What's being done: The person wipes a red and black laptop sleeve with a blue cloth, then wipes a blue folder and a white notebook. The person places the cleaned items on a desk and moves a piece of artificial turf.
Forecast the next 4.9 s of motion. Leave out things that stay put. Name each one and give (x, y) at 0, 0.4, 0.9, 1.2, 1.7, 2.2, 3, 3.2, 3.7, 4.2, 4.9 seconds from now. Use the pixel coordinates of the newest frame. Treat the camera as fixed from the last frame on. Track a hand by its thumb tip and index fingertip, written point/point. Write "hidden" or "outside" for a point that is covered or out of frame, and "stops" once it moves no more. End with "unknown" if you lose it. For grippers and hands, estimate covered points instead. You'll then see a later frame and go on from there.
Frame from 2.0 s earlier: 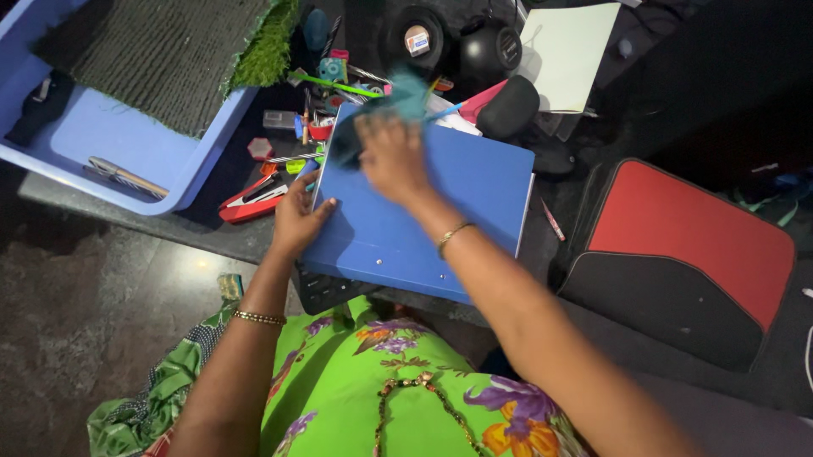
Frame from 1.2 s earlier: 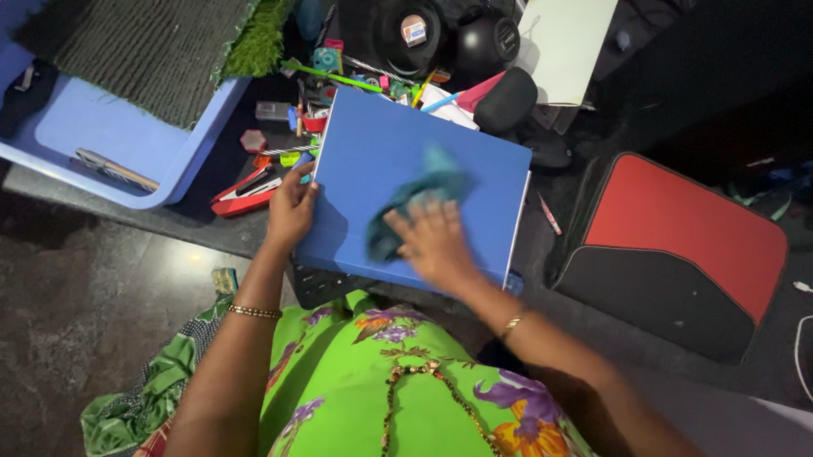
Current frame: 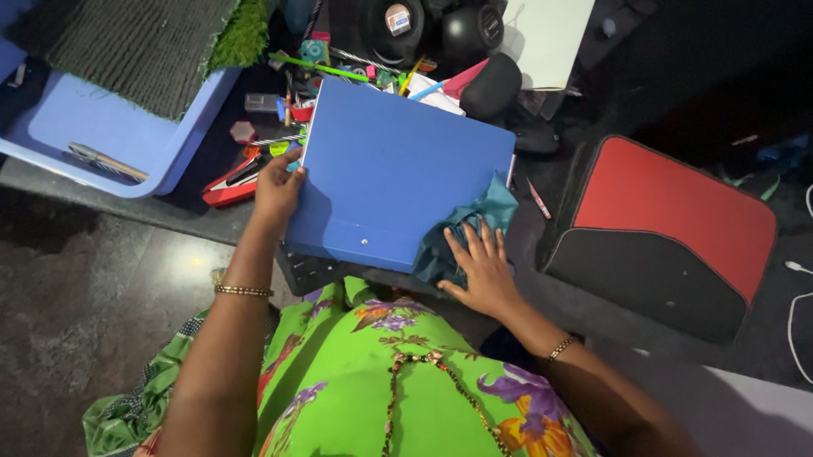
blue folder: (404, 183) (406, 175) (391, 113) (373, 65) (388, 156) (389, 157) (395, 163) (398, 165) (398, 170) (393, 180) (395, 183)
teal cloth: (464, 232) (471, 231) (555, 181) (540, 167) (482, 181) (405, 211) (430, 160) (379, 166) (434, 121) (446, 93) (343, 112)
left hand: (306, 168)/(305, 150) (311, 152)/(319, 144) (351, 138)/(336, 110) (328, 132)/(327, 123) (329, 156)/(312, 141) (327, 171)/(311, 152) (323, 182)/(316, 167) (326, 181)/(316, 172) (324, 187)/(314, 178) (320, 191)/(309, 179) (321, 195)/(313, 185)
right hand: (439, 283)/(447, 231) (469, 275)/(453, 241) (576, 220)/(571, 166) (520, 185)/(541, 153) (495, 193)/(495, 160) (381, 252)/(388, 203) (411, 185)/(411, 150) (357, 205)/(353, 166) (406, 146)/(411, 109) (420, 116)/(413, 87) (333, 148)/(317, 122)

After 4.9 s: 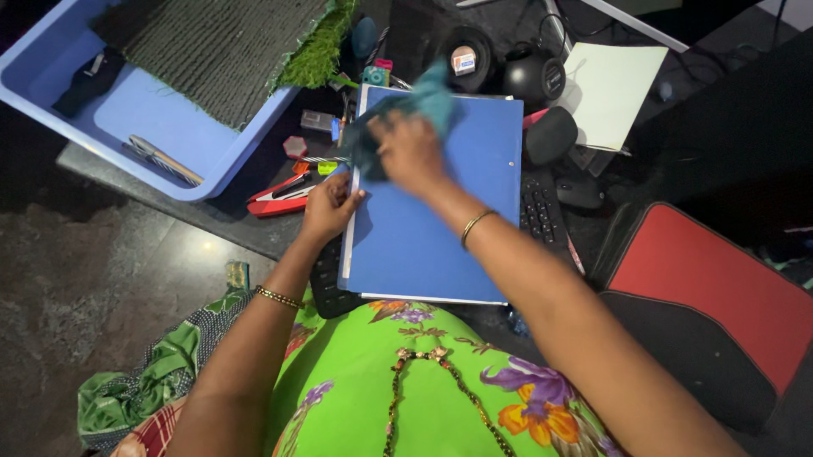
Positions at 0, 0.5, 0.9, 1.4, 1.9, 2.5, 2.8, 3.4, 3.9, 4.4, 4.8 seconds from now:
blue folder: (434, 196) (437, 193) (439, 185) (433, 181) (438, 167) (362, 109) (411, 133) (459, 170) (442, 184) (444, 186) (467, 212)
teal cloth: (399, 121) (414, 124) (501, 143) (502, 168) (521, 72) (485, 204) (503, 204) (591, 113) (539, 122) (606, 107) (525, 98)
left hand: (363, 196)/(356, 185) (364, 193)/(357, 185) (367, 190)/(361, 174) (376, 177)/(372, 166) (370, 166)/(374, 157) (318, 133)/(323, 118) (345, 134)/(340, 119) (405, 169)/(402, 143) (386, 186)/(387, 168) (390, 187)/(388, 170) (421, 191)/(418, 171)
right hand: (384, 153)/(373, 127) (402, 150)/(390, 124) (480, 166)/(488, 134) (501, 170)/(523, 140) (536, 43)/(543, 22) (507, 224)/(514, 166) (518, 192)/(528, 166) (597, 59)/(604, 49) (513, 84)/(533, 102) (635, 37)/(628, 52) (440, 47)/(458, 34)

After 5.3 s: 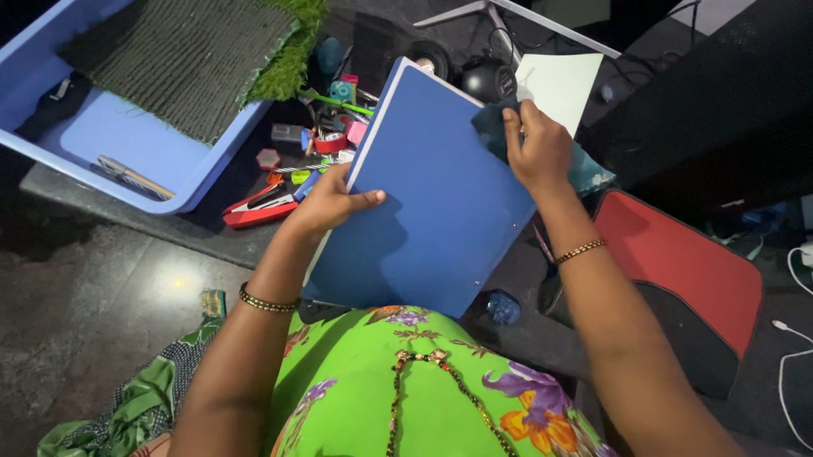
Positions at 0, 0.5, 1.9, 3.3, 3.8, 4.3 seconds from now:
blue folder: (422, 197) (417, 198) (421, 178) (405, 202) (430, 213) (437, 208)
teal cloth: (533, 142) (505, 88) (533, 137) (562, 209) (435, 95) (458, 109)
left hand: (381, 199)/(379, 182) (388, 194)/(384, 176) (334, 211)/(338, 206) (301, 206)/(308, 200) (363, 182)/(362, 172) (361, 192)/(371, 173)
right hand: (508, 111)/(521, 124) (528, 60)/(532, 47) (469, 78)/(479, 111) (531, 156)/(534, 167) (369, 127)/(386, 109) (361, 134)/(397, 143)

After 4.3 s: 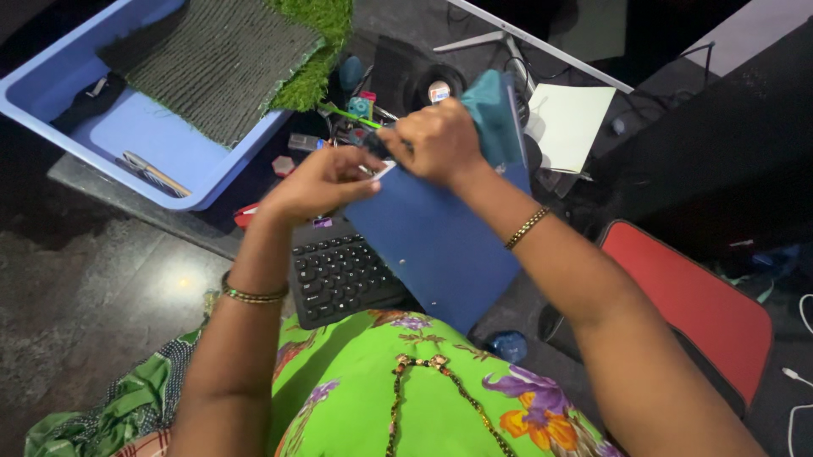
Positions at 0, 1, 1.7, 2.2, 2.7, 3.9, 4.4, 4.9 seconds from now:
blue folder: (447, 209) (461, 215) (459, 206) (403, 162) (359, 174) (367, 179) (293, 114) (418, 137)
teal cloth: (473, 117) (474, 133) (565, 94) (499, 114) (512, 170) (396, 226) (474, 207) (462, 206)
left hand: (375, 191)/(386, 173) (419, 226)/(415, 207) (388, 184)/(393, 185) (319, 170)/(321, 161) (273, 182)/(289, 175) (309, 192)/(303, 184) (202, 138)/(222, 130) (335, 156)/(343, 149)
right hand: (381, 134)/(413, 146) (382, 154)/(407, 160) (505, 58)/(514, 80) (497, 103)/(498, 100) (520, 130)/(525, 140) (382, 257)/(372, 247) (440, 209)/(442, 188) (521, 195)/(526, 170)

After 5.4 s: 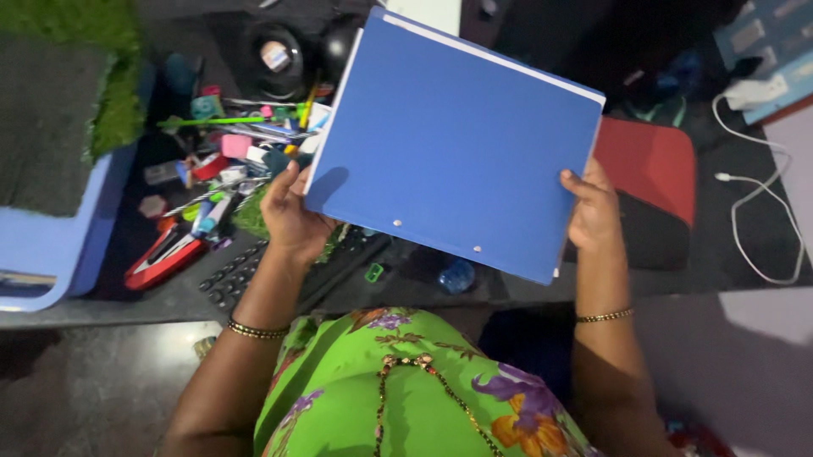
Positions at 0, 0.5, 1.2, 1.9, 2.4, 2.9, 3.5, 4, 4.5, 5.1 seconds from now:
blue folder: (457, 146) (578, 188) (604, 221) (602, 229) (632, 209) (620, 209) (601, 197) (598, 174) (601, 178) (603, 193)
teal cloth: (357, 175) (339, 180) stops
left hand: (291, 167)/(334, 165) (474, 198)/(475, 188) (522, 157)/(528, 149) (521, 109)/(540, 119) (571, 208)/(564, 196) (565, 211)/(560, 205) (543, 177)/(539, 168) (541, 198)/(525, 165) (545, 205)/(522, 166) (512, 212)/(515, 197)
right hand: (559, 170)/(557, 150) (684, 197)/(679, 192) (808, 242)/(764, 245) (722, 234)/(704, 215) (731, 241)/(728, 228) (698, 255)/(702, 248) (668, 247)/(683, 238) (655, 228)/(649, 227) (609, 247)/(601, 258) (534, 241)/(536, 235)

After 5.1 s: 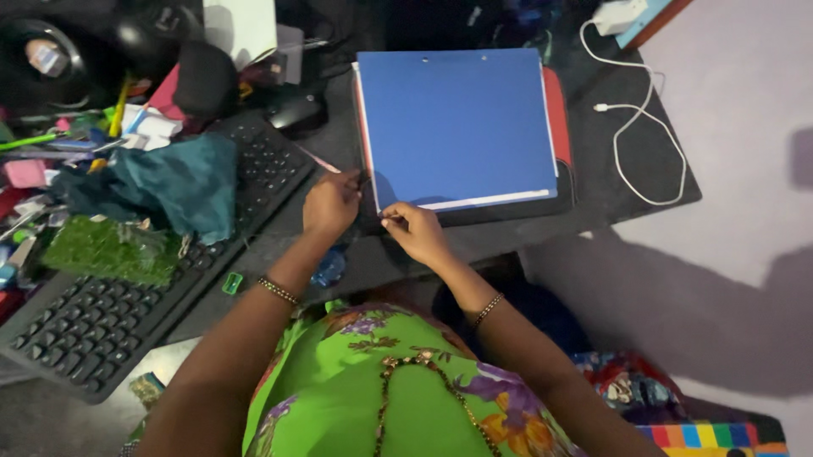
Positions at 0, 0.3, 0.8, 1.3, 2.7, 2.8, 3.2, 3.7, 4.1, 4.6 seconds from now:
teal cloth: (159, 184) (159, 184) (159, 184) (159, 184) (148, 226) (158, 224) (162, 228) (156, 220) (150, 210) (206, 133)
white notebook: (240, 23) (240, 23) (240, 23) outside (30, 210) (49, 196) (102, 200) (111, 195) (62, 182) (85, 174)
left hand: (355, 194)/(356, 176) (296, 208)/(297, 188) (196, 237)/(194, 218) (119, 284)/(111, 259) outside (1, 291)/outside (37, 290)/outside (40, 295)/(2, 266) outside outside
right hand: (384, 221)/(386, 213) (344, 226)/(344, 216) (255, 172)/(249, 158) (216, 76)/(217, 39) (103, 297)/(31, 299) (80, 358)/(17, 333) (75, 331)/(25, 288) (56, 326)/outside (46, 355)/outside (98, 176)/(94, 140)

